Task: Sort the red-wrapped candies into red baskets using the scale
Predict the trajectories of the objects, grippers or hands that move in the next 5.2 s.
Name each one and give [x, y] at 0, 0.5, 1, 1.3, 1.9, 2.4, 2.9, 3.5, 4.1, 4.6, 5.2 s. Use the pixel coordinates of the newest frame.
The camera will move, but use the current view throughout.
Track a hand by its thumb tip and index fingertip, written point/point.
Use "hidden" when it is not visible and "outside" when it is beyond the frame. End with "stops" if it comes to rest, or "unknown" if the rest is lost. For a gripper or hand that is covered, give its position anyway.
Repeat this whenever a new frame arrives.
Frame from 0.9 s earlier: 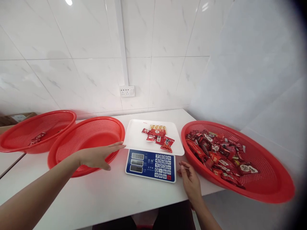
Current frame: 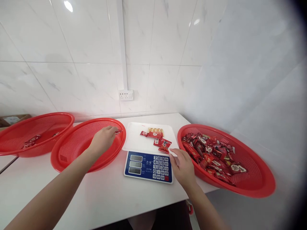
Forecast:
red and white candy: [117, 132] [100, 143] stops
square red snack packet: [166, 144] [164, 143] [160, 146] [159, 151] [102, 149] stops
narrow red candy: [164, 150] [160, 149] [155, 147] [153, 149] [107, 152] stops
red candy with white label: [157, 141] [157, 141] [157, 141] [157, 141] [156, 141] [158, 141] [136, 147] [107, 155] stops
red packet with round logo: [154, 135] [154, 135] [154, 135] [154, 135] [154, 135] [149, 138] [121, 146] [85, 157] stops
small dark red candy: [143, 134] [143, 134] [143, 134] [143, 134] [143, 134] [143, 134] [143, 134] [116, 141] [75, 153] stops
gold and red snack packet: [155, 131] [155, 131] [155, 131] [155, 131] [155, 131] [155, 131] [155, 131] [155, 131] [151, 131] [145, 153] [131, 154]
left hand: [115, 132]/[119, 131] [155, 152]/[158, 147] [162, 151]/[160, 145] [157, 152]/[156, 151] [136, 146]/[137, 139] [139, 142]/[141, 139] [125, 153]/[129, 150] [129, 162]/[132, 160] [129, 163]/[133, 161] [134, 161]/[136, 156] [127, 155]/[129, 154]
right hand: [171, 155]/[169, 150] [164, 147]/[160, 144] [165, 147]/[162, 143] [161, 147]/[161, 149] [158, 144]/[157, 147] [153, 141]/[152, 142] [147, 136]/[145, 136] unknown

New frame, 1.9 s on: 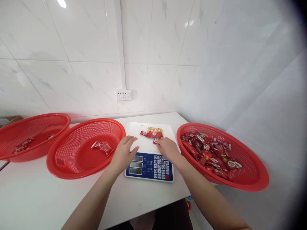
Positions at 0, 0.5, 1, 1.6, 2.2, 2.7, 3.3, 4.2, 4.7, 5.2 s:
red candy with white label: [156, 141] [159, 141] [137, 147] [106, 156] stops
red packet with round logo: [153, 134] [149, 138] [121, 147] [83, 159] stops
small dark red candy: [143, 133] [143, 133] [143, 133] [114, 142] [74, 155] stops
gold and red snack packet: [155, 130] [155, 130] [155, 130] [155, 130] [151, 131] [146, 153] [131, 154] [84, 150] stops
left hand: [137, 146]/[138, 139] [140, 142]/[142, 140] [126, 154]/[130, 151] [130, 163]/[133, 161] [131, 164]/[134, 161] [136, 161]/[137, 156] [129, 156]/[131, 154] [132, 164]/[132, 161] [132, 163]/[133, 161] [128, 159]/[128, 157]
right hand: [158, 143]/[157, 146] [154, 140]/[153, 142] [147, 135]/[145, 136] unknown

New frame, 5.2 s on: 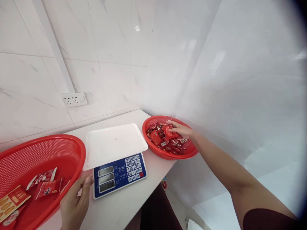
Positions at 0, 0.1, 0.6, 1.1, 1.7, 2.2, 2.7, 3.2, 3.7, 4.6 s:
red packet with yellow picture: [169, 132] [169, 132] [137, 129] [106, 151] stops
dark red candy with white circle: hidden [171, 122] [137, 115] [117, 121] [125, 136] stops
red candy with white label: hidden hidden hidden [124, 135] [124, 152] stops
left hand: [91, 181]/[92, 177] [92, 180]/[92, 177] [91, 180]/[94, 179] [77, 180]/[84, 178] [82, 179]/[87, 177] [83, 178]/[88, 177] [80, 180]/[85, 180] [76, 186]/[84, 188] [77, 182]/[82, 183] [84, 180]/[86, 182]
right hand: [169, 130]/[166, 123] [169, 129]/[167, 124] [135, 128]/[135, 123] [118, 132]/[115, 131] [120, 130]/[121, 134] [117, 127]/[110, 122] [125, 129]/[119, 123] [157, 139]/[153, 134] [172, 150]/[169, 150] unknown

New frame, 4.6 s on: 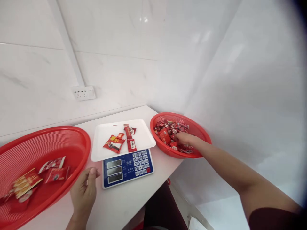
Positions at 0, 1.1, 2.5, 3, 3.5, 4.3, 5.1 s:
red plastic basket: [39, 174] [39, 174] [39, 174] [39, 174] [39, 174] outside outside
red plastic basket: outside outside outside hidden hidden [4, 222] [4, 222]

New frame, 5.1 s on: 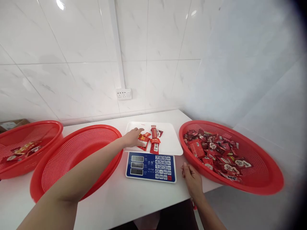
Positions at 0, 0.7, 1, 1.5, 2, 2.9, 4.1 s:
red packet with yellow picture: [143, 141] [102, 160] stops
small orange-red candy: [147, 135] [147, 135] [146, 134] [144, 132] [153, 155] hidden [89, 167]
small orange-red candy: [155, 141] [155, 141] [155, 141] [155, 141] [155, 141] [155, 141] [128, 156]
left hand: [145, 146]/[145, 130] [127, 134]/[127, 130] [148, 135]/[148, 132] [146, 136]/[145, 132] [152, 160]/[157, 147] [104, 154]/[102, 151] [121, 155]/[117, 154]
right hand: [184, 163]/[182, 170] [181, 163]/[180, 170] [182, 163]/[180, 171] [181, 163]/[180, 171] [167, 160]/[163, 158] [161, 143]/[155, 139] [154, 149]/[148, 148]

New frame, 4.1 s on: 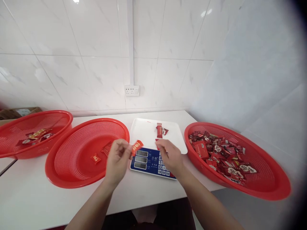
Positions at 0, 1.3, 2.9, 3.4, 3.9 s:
red plastic basket: [88, 152] [88, 152] [87, 150] [99, 142] [111, 134]
dark red candy with white circle: [165, 131] [164, 128] [136, 132] hidden hidden
long red candy bar: [159, 130] [159, 130] [132, 128] hidden hidden
red candy with white label: [158, 142] hidden [100, 141] stops
large plain red snack packet: [201, 149] [201, 149] [201, 149] [200, 146] [199, 144]
left hand: [130, 146]/[126, 145] [104, 138]/[114, 141] [117, 163]/[119, 155] unknown
right hand: [160, 145]/[154, 143] [161, 130]/[162, 126] [136, 139]/[134, 127] [194, 140]/[191, 131] [201, 150]/[203, 139]

